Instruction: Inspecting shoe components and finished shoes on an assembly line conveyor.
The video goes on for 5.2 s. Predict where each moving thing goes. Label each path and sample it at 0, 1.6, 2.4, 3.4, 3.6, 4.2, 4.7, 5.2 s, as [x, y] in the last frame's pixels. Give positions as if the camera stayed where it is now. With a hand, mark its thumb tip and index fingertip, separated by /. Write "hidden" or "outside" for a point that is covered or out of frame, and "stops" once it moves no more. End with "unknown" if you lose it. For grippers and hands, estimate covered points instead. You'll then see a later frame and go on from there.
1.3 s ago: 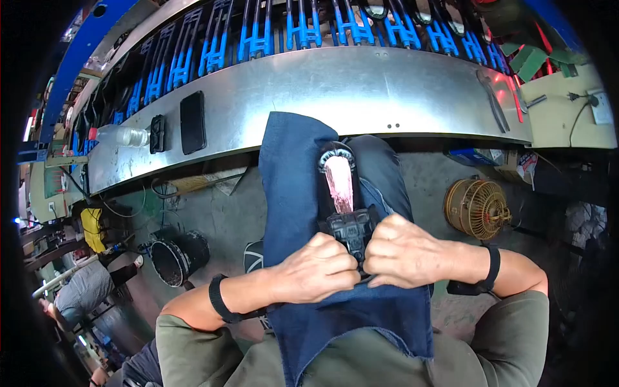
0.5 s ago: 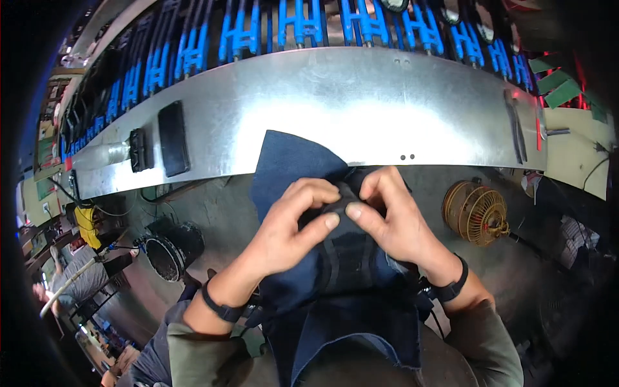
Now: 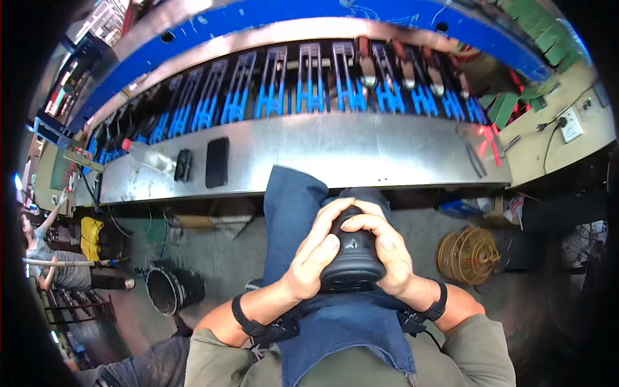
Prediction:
black shoe on green last: [351, 252] [403, 234] hidden [274, 50] hidden hidden hidden hidden
black shoe upper on green last: [367, 63] [367, 63] hidden [460, 164] [428, 283] [410, 267] [331, 321] [346, 315]
black rubber sole: hidden hidden hidden [335, 158] [301, 236] [287, 270] [286, 272] [298, 278]
left hand: [335, 243]/[347, 202] [335, 275]/[324, 240] [235, 103]/[227, 90] [365, 278]/[349, 275] [344, 289]/[338, 283] [212, 222]/[268, 213] [263, 255]/[312, 240] unknown
right hand: [381, 242]/[347, 225] [454, 227]/[431, 211] [339, 81]/[346, 71] [434, 139]/[450, 115] [413, 216]/[410, 199] [430, 247]/[385, 250] [370, 293]/[328, 281] [371, 297]/[340, 285]

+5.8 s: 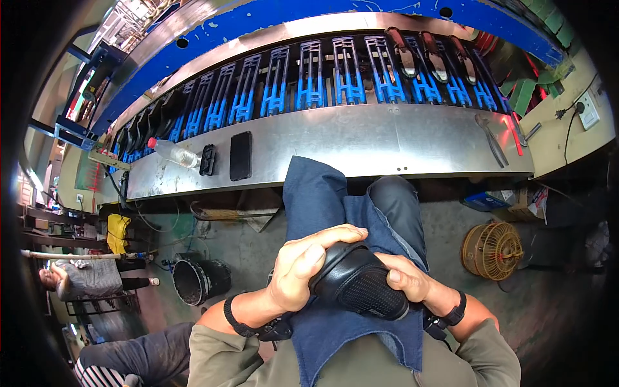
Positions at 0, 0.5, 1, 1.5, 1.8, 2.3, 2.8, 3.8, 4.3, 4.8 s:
black shoe upper on green last: [366, 284] [373, 291] [386, 281] [404, 271] [409, 260] [409, 263] [407, 269] [416, 260] [323, 231] [338, 267]
black rubber sole: [332, 261] [345, 266] [358, 256] [375, 245] [385, 231] [386, 228] [393, 230] [402, 229] [341, 184] [343, 211]
left hand: [316, 255]/[355, 234] [335, 283]/[352, 243] [368, 282]/[355, 235] [383, 288]/[367, 231] [386, 280]/[380, 209] [376, 262]/[389, 207] [387, 248]/[394, 207] [389, 267]/[401, 213] [309, 215]/[326, 187] [346, 232]/[315, 168]
right hand: [387, 276]/[364, 271] [390, 282]/[364, 274] [398, 267]/[371, 261] [426, 249]/[384, 236] [428, 238]/[382, 228] [425, 241]/[385, 234] [424, 244]/[387, 236] [431, 230]/[401, 221] [337, 277]/[356, 218] [352, 244]/[347, 192]

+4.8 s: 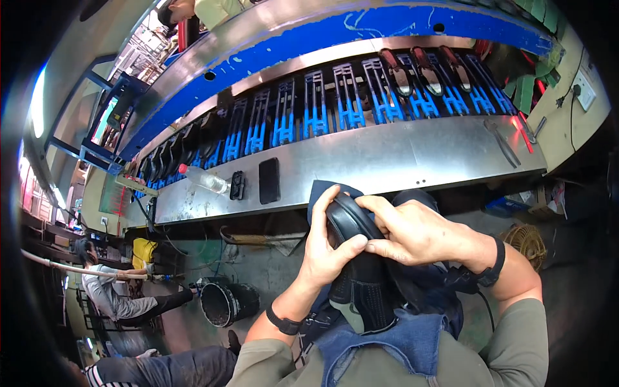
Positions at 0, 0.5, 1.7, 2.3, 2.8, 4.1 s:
black shoe upper on green last: [360, 271] [369, 277] [385, 237] [382, 171] [377, 155] [352, 248]
black rubber sole: [361, 221] [360, 229] [383, 246] [385, 244] [384, 209] [354, 225]
left hand: [365, 239]/[334, 186] [364, 240]/[338, 195] [371, 197]/[375, 202] [380, 268]/[382, 251] [380, 210]/[375, 204] [381, 265]/[320, 205]
right hand: [370, 249]/[363, 202] [372, 251]/[364, 209] [380, 196]/[377, 200] [393, 261]/[398, 246] [385, 212]/[390, 197] [369, 266]/[370, 175]

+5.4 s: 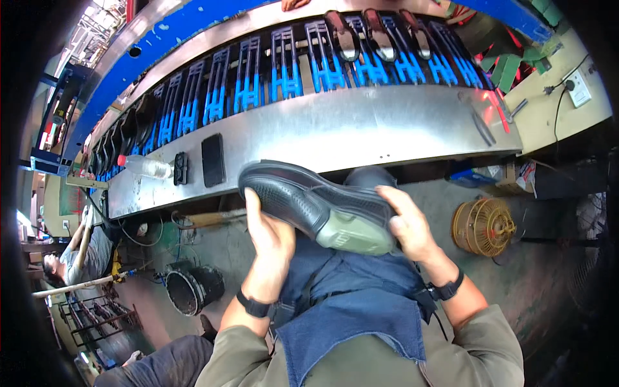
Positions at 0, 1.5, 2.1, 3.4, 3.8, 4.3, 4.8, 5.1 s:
black shoe upper on green last: [317, 211] [162, 49] hidden hidden hidden hidden hidden hidden
black shoe upper on green last: [341, 35] [381, 75] [434, 81] [353, 269] [273, 338] [279, 372] [271, 362] [286, 349]
black rubber sole: hidden outside outside [279, 251] [267, 265] [281, 292] [288, 282] [298, 280]
left hand: [247, 187]/[273, 175] [528, 216]/[539, 144] outside [234, 218]/[254, 190] [197, 222]/[242, 206] [248, 295]/[308, 256] [253, 298]/[312, 253] [261, 296]/[320, 254]
right hand: [390, 219]/[384, 190] [429, 108]/[414, 114] [407, 140]/[421, 120] [397, 228]/[367, 225] [386, 253]/[345, 243] [367, 296]/[327, 270] [362, 287]/[329, 267] [368, 283]/[334, 267]

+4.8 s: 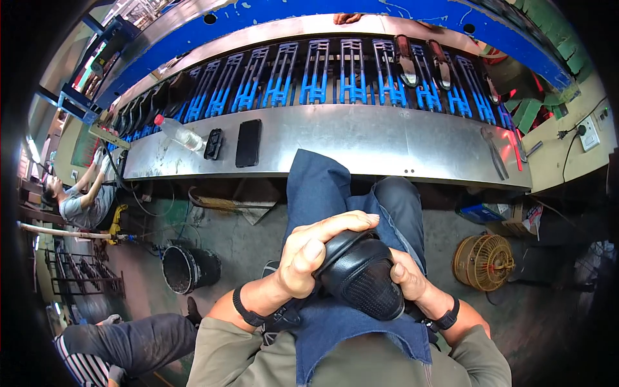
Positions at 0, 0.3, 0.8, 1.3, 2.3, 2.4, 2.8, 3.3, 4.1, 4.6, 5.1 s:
black shoe upper on green last: [366, 279] [371, 276] [378, 268] [413, 246] [399, 212] [387, 211] [315, 239] [345, 255] [359, 261] [359, 263] [357, 257]
black rubber sole: [339, 247] [347, 247] [356, 236] [396, 217] [378, 175] [364, 174] [339, 212] [353, 207] [368, 211] [368, 216] [376, 214]
left hand: [315, 247]/[366, 222] [324, 246]/[372, 225] [361, 285]/[365, 218] [407, 266]/[384, 195] [395, 232]/[362, 165] [395, 224]/[348, 158] [294, 208]/[317, 188] [353, 227]/[322, 166] [365, 224]/[339, 174] [367, 233]/[335, 176] [361, 228]/[335, 175]
right hand: [394, 268]/[358, 254] [398, 266]/[362, 255] [404, 257]/[368, 251] [434, 232]/[390, 221] [422, 208]/[385, 197] [415, 205]/[380, 195] [367, 239]/[377, 218] [360, 243]/[360, 186] [375, 238]/[375, 197] [374, 250]/[370, 192] [389, 222]/[362, 193]

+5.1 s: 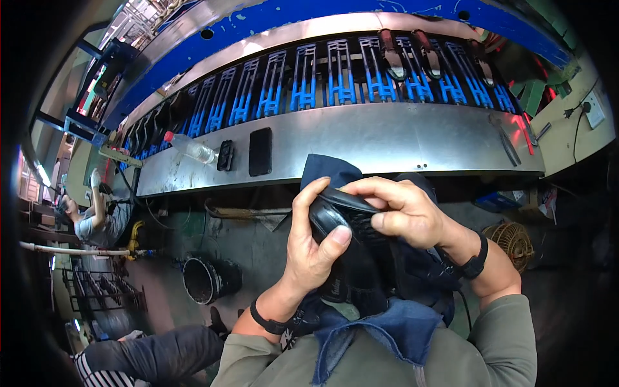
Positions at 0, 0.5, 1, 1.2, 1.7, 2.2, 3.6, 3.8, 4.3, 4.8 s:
black shoe upper on green last: [346, 259] [344, 262] [347, 254] [353, 247] [377, 221] [377, 211] [382, 220] [388, 235] [363, 178] [386, 216]
black rubber sole: [363, 215] [352, 227] [356, 225] [372, 220] [379, 227] [387, 263] [382, 242] [387, 256] [361, 162] [392, 184]
left hand: [349, 231]/[321, 180] [341, 221]/[318, 180] [322, 199]/[332, 181] [328, 196]/[352, 191] [342, 182]/[362, 177] [377, 317]/[382, 314] [376, 257]/[367, 193] [380, 242]/[390, 206] [296, 176]/[316, 120] [396, 212]/[386, 168]
right hand: [376, 222]/[348, 196] [369, 266]/[353, 201] [377, 269]/[374, 223] [399, 280]/[385, 254] [378, 177]/[376, 172] [417, 308]/[415, 305] [395, 246]/[376, 220] [401, 236]/[381, 229] [416, 144]/[406, 116] [394, 203]/[397, 158]

